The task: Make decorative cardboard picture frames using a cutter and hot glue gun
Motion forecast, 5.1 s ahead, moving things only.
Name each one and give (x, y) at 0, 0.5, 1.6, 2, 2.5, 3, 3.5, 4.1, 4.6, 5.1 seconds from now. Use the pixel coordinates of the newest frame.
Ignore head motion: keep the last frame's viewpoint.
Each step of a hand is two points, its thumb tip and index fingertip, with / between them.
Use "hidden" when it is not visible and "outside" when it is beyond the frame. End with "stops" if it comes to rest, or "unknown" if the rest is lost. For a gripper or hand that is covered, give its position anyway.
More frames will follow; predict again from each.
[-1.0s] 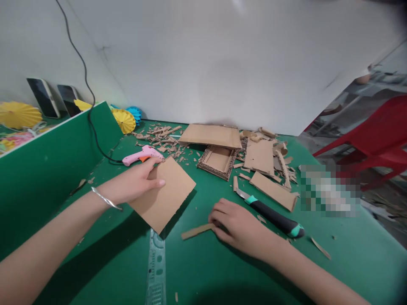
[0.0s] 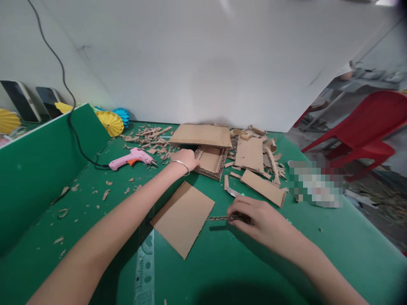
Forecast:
narrow corrugated cardboard strip: (228, 218) (229, 206) (171, 196) (175, 199) (174, 208) (189, 210) (190, 214) (187, 208) (184, 204) (185, 202)
decorated cardboard picture frame: (210, 159) (191, 180) (198, 203) (208, 169) stops
left hand: (201, 163)/(192, 163) (179, 171)/(175, 178) (171, 202)/(174, 201) (178, 221)/(183, 226) (186, 229)/(183, 242) (190, 240)/(193, 234) (190, 243)/(188, 255) (191, 239)/(186, 248) (188, 230)/(187, 242) (189, 230)/(186, 240)
right hand: (236, 218)/(230, 222) (235, 211)/(223, 196) (209, 223)/(210, 218) (185, 240)/(189, 235) (195, 242)/(189, 244) (199, 233)/(194, 243) (200, 240)/(194, 251) (198, 249)/(196, 254) (198, 243)/(197, 249) (200, 237)/(196, 249)

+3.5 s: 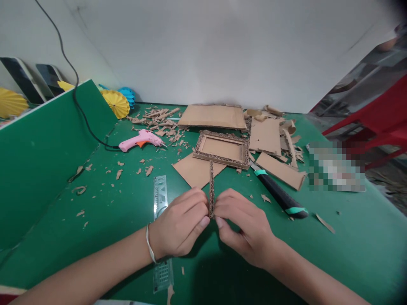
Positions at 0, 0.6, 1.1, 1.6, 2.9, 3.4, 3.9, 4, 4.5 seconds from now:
narrow corrugated cardboard strip: (211, 190) (206, 184) (203, 180) (202, 178) (211, 193) (212, 210) (210, 202) (210, 201) (215, 218)
left hand: (209, 218)/(207, 229) (209, 215)/(203, 223) (205, 207)/(204, 218) (206, 207)/(202, 216) (212, 223)/(206, 237) (217, 230)/(212, 245) (213, 231)/(208, 248) (211, 229)/(206, 247) (216, 231)/(212, 252)
right hand: (218, 216)/(214, 226) (218, 224)/(216, 228) (216, 219)/(216, 224) (218, 213)/(214, 224) (218, 226)/(218, 239) (219, 234)/(228, 247) (214, 240)/(221, 242) (216, 237)/(220, 243) (220, 232)/(225, 251)

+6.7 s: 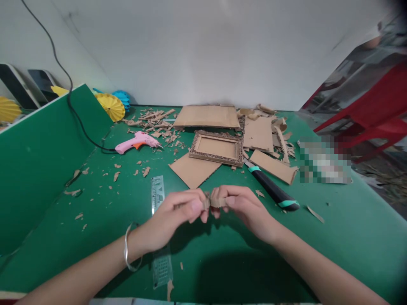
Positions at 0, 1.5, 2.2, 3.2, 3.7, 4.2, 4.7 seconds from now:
narrow corrugated cardboard strip: (212, 202) (213, 196) (210, 197) (212, 212) (213, 208) (211, 200) (214, 210)
left hand: (204, 204)/(197, 225) (195, 184)/(181, 210) (203, 210)/(205, 211) (211, 213)/(199, 235) (203, 202)/(187, 224) (206, 216)/(203, 216) (209, 206)/(196, 225)
right hand: (222, 200)/(225, 213) (235, 191)/(246, 205) (217, 193)/(211, 192) (212, 215)/(221, 234) (226, 203)/(237, 223) (215, 203)/(213, 207) (219, 215)/(228, 228)

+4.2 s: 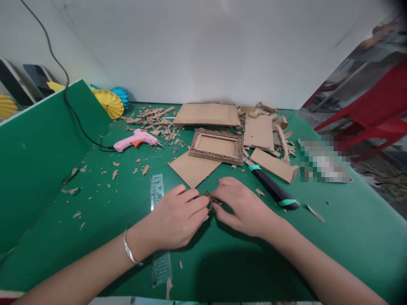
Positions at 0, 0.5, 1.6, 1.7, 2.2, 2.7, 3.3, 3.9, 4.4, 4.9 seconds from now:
narrow corrugated cardboard strip: (211, 199) (214, 209) (210, 196) (211, 180) (209, 175) (192, 193) (204, 204) (207, 204) (208, 213) (208, 223)
curled thin cardboard layer: hidden (231, 234) (213, 192) stops
left hand: (206, 215)/(203, 215) (209, 205)/(195, 224) (204, 202)/(198, 198) (197, 190)/(194, 187) (189, 179)/(188, 177) (191, 188)/(191, 178) (206, 210)/(214, 192) (203, 208)/(203, 211) (207, 215)/(200, 221) (204, 216)/(210, 214)
right hand: (215, 202)/(213, 206) (219, 214)/(228, 227) (224, 193)/(220, 195) (232, 179)/(230, 180) (237, 173)/(233, 172) (211, 212)/(208, 216) (213, 211)/(204, 207) (211, 205)/(206, 206) (214, 211)/(215, 223) (218, 191)/(223, 199)

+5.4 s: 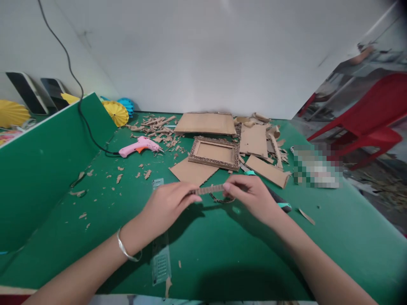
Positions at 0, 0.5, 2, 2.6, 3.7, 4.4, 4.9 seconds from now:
narrow corrugated cardboard strip: (210, 189) (206, 182) (206, 192) (205, 191) (204, 183) (194, 188) (206, 182)
left hand: (201, 198)/(199, 193) (189, 182)/(190, 180) (203, 212)/(206, 206) (203, 209)/(203, 206) (199, 191)/(206, 195) (203, 204)/(202, 203) (200, 197)/(201, 194)
right hand: (222, 186)/(224, 198) (226, 181)/(219, 178) (212, 206)/(211, 203) (210, 205)/(211, 190) (216, 185)/(222, 185) (209, 198)/(203, 197) (217, 184)/(218, 192)

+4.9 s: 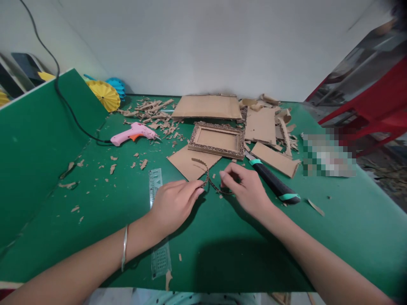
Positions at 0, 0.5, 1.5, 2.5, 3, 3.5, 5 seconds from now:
narrow corrugated cardboard strip: (207, 173) (209, 173) (209, 175) (211, 173) (224, 182) (221, 130) (196, 179)
decorated cardboard picture frame: (217, 140) (217, 140) (217, 140) (217, 140) (217, 140) (219, 142) (212, 206)
left hand: (201, 189)/(202, 186) (203, 193)/(206, 185) (204, 193)/(209, 186) (206, 195)/(213, 185) (206, 185)/(213, 187) (204, 131)/(202, 127) (188, 187)/(189, 171)
right hand: (220, 175)/(221, 184) (214, 186)/(214, 185) (216, 187)/(218, 182) (217, 180)/(226, 162) (226, 183)/(228, 151) (246, 136)/(240, 133) (210, 181)/(204, 177)

